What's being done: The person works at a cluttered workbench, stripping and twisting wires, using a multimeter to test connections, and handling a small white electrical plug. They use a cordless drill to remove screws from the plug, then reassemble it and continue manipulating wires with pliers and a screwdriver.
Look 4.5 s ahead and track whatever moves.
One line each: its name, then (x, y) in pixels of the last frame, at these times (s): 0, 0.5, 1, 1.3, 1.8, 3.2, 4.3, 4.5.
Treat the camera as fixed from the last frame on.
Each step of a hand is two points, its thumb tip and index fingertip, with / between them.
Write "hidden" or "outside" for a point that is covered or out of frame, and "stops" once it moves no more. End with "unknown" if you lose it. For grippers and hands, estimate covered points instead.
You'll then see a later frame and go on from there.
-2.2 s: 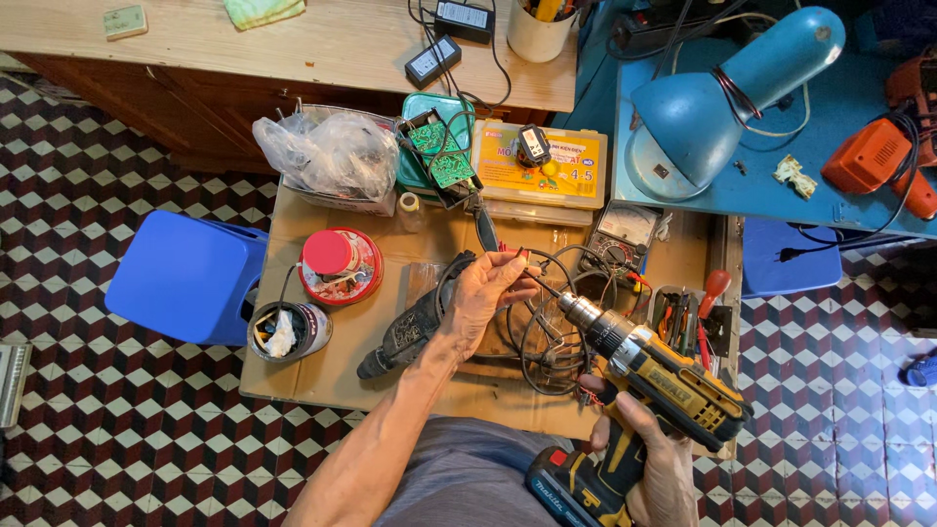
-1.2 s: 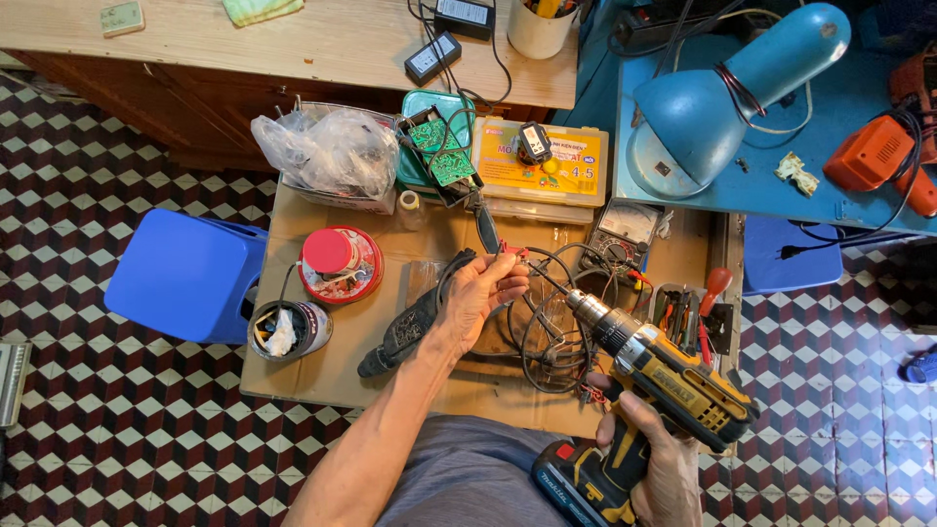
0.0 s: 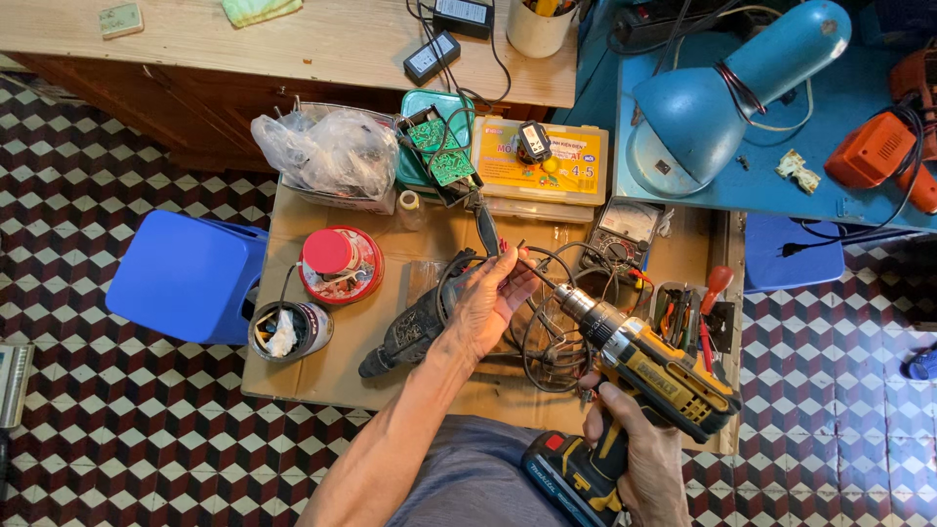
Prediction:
yellow and black cordless drill: (644, 379) (642, 379) (663, 405) (733, 490) (747, 413) (734, 399) stops
small dark screw: (520, 244) (519, 240) (545, 257) (560, 258) (572, 368) (604, 417) (503, 424) (506, 424)
left hand: (509, 251)/(522, 253) (510, 248)/(520, 251) (538, 264)/(548, 268) (548, 266)/(556, 271) (562, 374)/(568, 375) (612, 426)/(620, 439) (493, 428)/(498, 433) (505, 439)/(504, 444)
right hand: (610, 388)/(605, 368) (617, 386)/(611, 374) (635, 409)/(630, 382) (722, 489)/(711, 454) (739, 405)/(724, 392) (610, 404)/(591, 413) (520, 417)/(505, 417) (518, 415)/(507, 419)

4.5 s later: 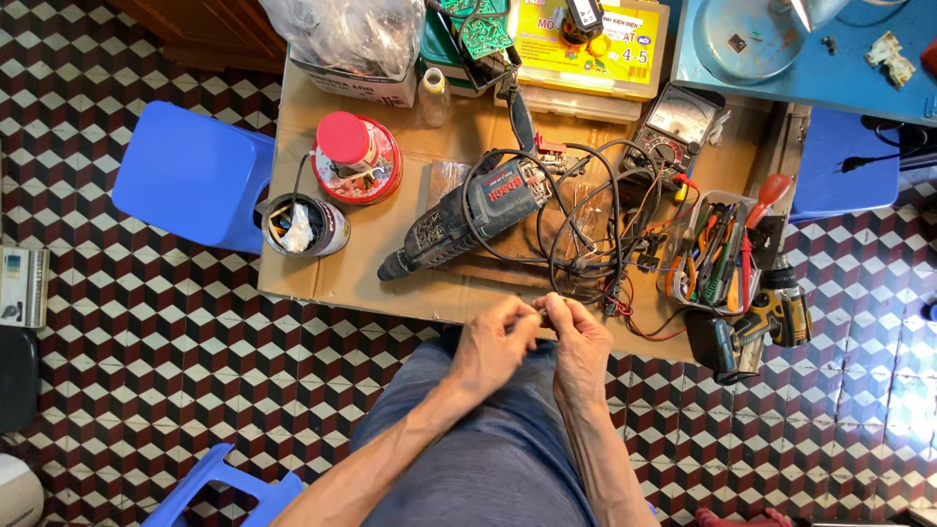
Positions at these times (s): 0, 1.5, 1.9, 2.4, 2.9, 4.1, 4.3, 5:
crumpled clear plastic bag: (348, 29) (348, 29) (348, 29) (348, 29) (348, 29) (348, 29) (348, 29) (401, 13)
left hand: (538, 320)/(536, 328) (514, 262)/(529, 267) (585, 227)/(592, 225) (794, 133)/(784, 141) (841, 64)/(829, 85) (458, 103)/(463, 111) (428, 70)/(423, 78) (383, 71)/(381, 62)
right hand: (551, 302)/(540, 306) (560, 297)/(556, 289) (603, 263)/(603, 264) (823, 171)/(808, 172) (891, 80)/(882, 84) (656, 223)/(667, 201) (623, 251)/(640, 228) (492, 74)/(504, 19)

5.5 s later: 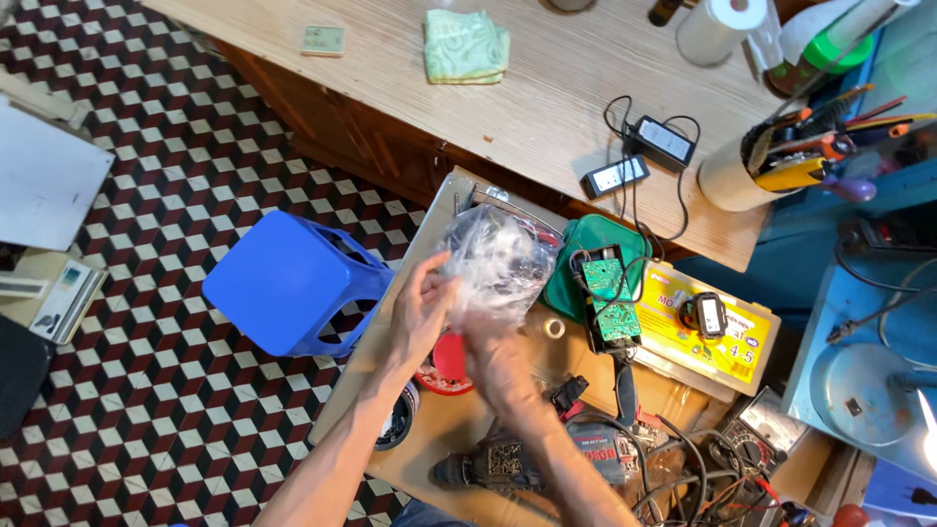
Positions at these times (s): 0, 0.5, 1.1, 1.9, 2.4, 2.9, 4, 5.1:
crumpled clear plastic bag: (495, 266) (499, 247) (505, 237) (507, 255) (507, 255) (507, 255) (507, 255) (524, 231)
crumpled white rag: (365, 409) (365, 409) (365, 409) (377, 403) (386, 411) (382, 412) hidden hidden
left hand: (455, 291)/(450, 261) (515, 308)/(510, 287) (496, 258)/(491, 234) (384, 402)/(376, 397) (408, 423)/(383, 385) (391, 398)/(382, 376) (459, 368)/(417, 317) (507, 261)/(484, 216)
right hand: (472, 338)/(460, 331) (526, 273)/(534, 273) (594, 429)/(595, 408) (541, 510)/(543, 478) (521, 506)/(524, 478) (525, 503)/(530, 476) (542, 509)/(546, 481) (581, 514)/(593, 486)

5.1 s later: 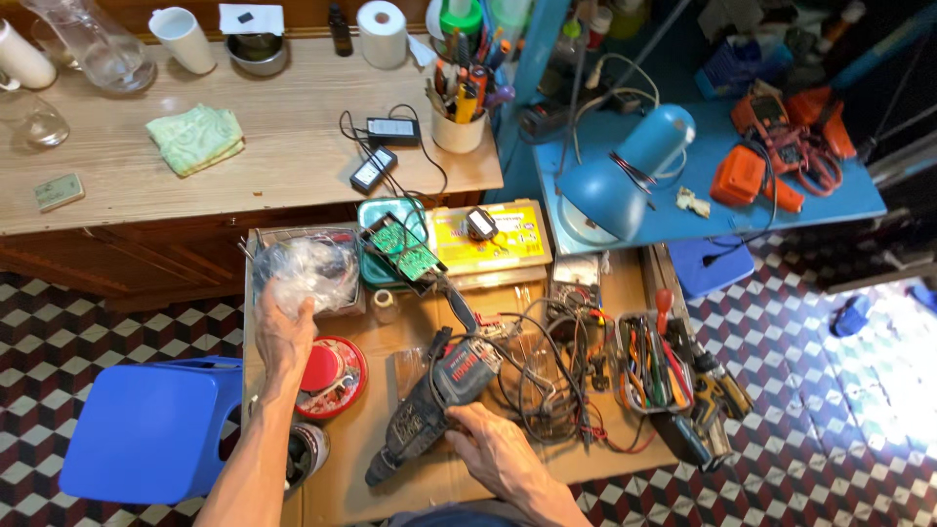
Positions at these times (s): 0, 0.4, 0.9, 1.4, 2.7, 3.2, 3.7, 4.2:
crumpled clear plastic bag: (306, 272) (277, 288) stops
gray Bosch corded drill: (435, 403) (435, 403) (435, 403) (408, 409) (445, 408) (450, 407) (413, 415) (413, 415)
gray power cord with exposed wires: (530, 378) (530, 378) (530, 378) (501, 398) (493, 456) (497, 454) (479, 445) (529, 421)
left hand: (311, 303)/(271, 282) (364, 399)/(356, 383) (375, 434)/(363, 431) (394, 433)/(374, 419) (419, 435)/(424, 436) (419, 426)/(431, 426) (359, 412)/(353, 409) (529, 432)/(523, 403)
right hand: (452, 439)/(452, 414) (452, 472)/(449, 447) (518, 466)/(518, 447) (511, 419)/(511, 404) (524, 425)/(506, 431) (531, 414)/(518, 419) (510, 419)/(497, 416) (563, 401)/(544, 392)

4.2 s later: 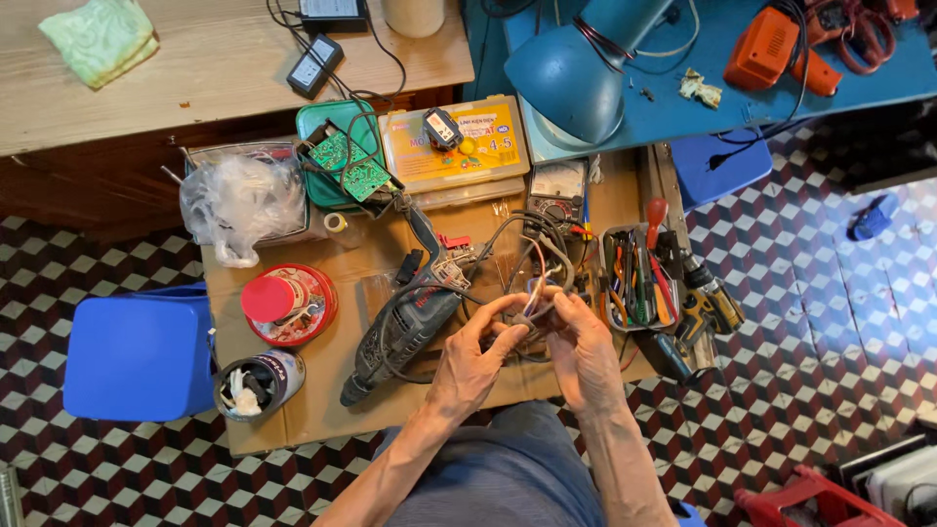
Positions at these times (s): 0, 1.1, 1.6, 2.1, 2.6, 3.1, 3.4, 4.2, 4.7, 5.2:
gray power cord with exposed wires: (523, 322) (604, 295) (620, 264) (603, 267) (534, 259) (522, 260) (516, 262) (557, 259) (588, 279) (610, 302)
orange-handled pliers: hidden hidden hidden hidden (607, 296) (607, 296) (607, 296) (620, 278) (599, 292) (614, 313)
left hand: (522, 333)/(519, 303) (564, 328)/(548, 315) (582, 279)/(572, 267) (560, 284)/(556, 274) (494, 286)/(486, 272) (479, 285)/(471, 275) (473, 290)/(466, 281) (521, 276)/(515, 266) (563, 297)/(557, 295) (584, 315)/(575, 317)
right hand: (560, 300)/(541, 292) (599, 240)/(580, 241) (606, 234)/(576, 230) (581, 254)/(564, 255) (690, 315)/(675, 313) (602, 330)/(597, 339) (617, 307)/(610, 309) (610, 284)/(621, 285) (602, 298)/(590, 295) (599, 325)/(595, 340)

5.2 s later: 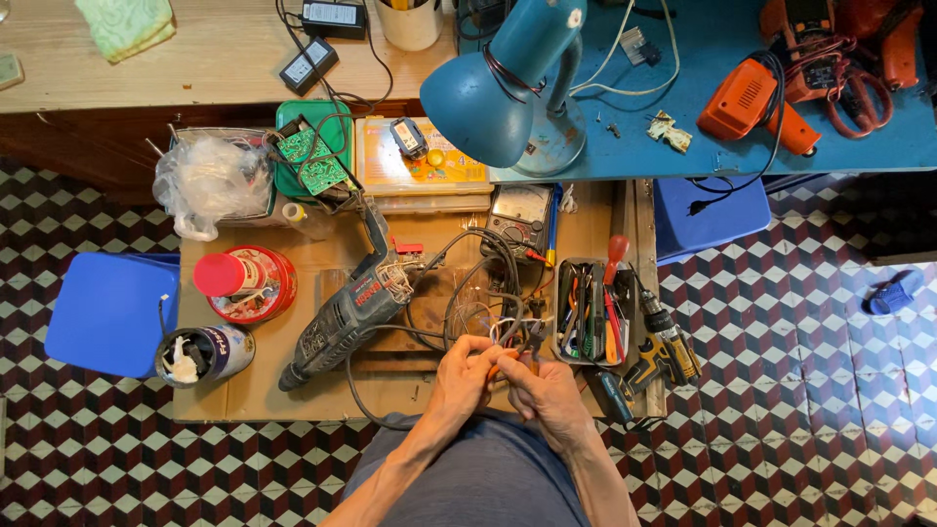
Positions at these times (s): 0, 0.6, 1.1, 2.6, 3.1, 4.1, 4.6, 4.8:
gray power cord with exposed wires: (498, 340) (503, 316) (490, 300) (481, 309) (481, 305) (508, 317) (498, 313) (470, 307)
orange-handled pliers: (530, 351) (539, 334) (525, 334) (502, 325) (516, 337) (533, 351) (548, 333) (607, 336)
left hand: (500, 347)/(498, 348) (495, 328)/(495, 322) (475, 318)/(485, 294) (467, 326)/(484, 295) (476, 320)/(475, 273) (507, 332)/(503, 295) (485, 329)/(485, 303) (463, 325)/(461, 305)
right hand: (510, 361)/(507, 375) (541, 317)/(527, 313) (520, 336)/(522, 317) (511, 349)/(499, 303) (509, 343)/(519, 321) (518, 355)/(518, 361) (561, 342)/(558, 360) (595, 339)/(596, 359)

